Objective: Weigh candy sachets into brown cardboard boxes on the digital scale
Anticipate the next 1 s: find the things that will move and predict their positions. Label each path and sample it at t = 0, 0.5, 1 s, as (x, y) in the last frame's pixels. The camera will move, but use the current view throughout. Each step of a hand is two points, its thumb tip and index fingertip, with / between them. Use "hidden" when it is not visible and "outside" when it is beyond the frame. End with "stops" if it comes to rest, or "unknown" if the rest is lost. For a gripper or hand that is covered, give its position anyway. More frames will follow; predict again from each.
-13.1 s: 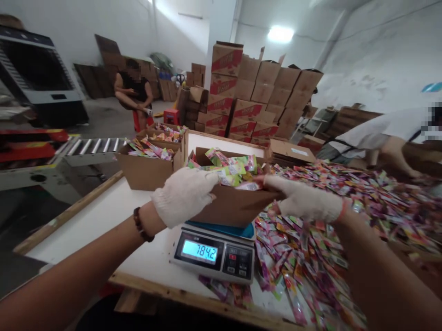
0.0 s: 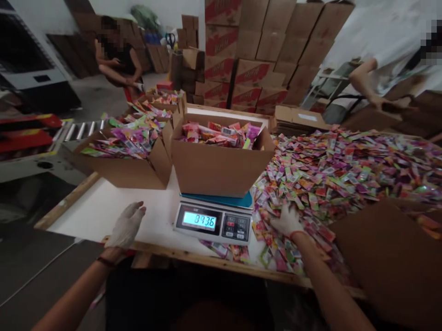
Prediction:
right hand: (268, 211)/(283, 199) (293, 202)/(286, 196) (289, 146)/(289, 136)

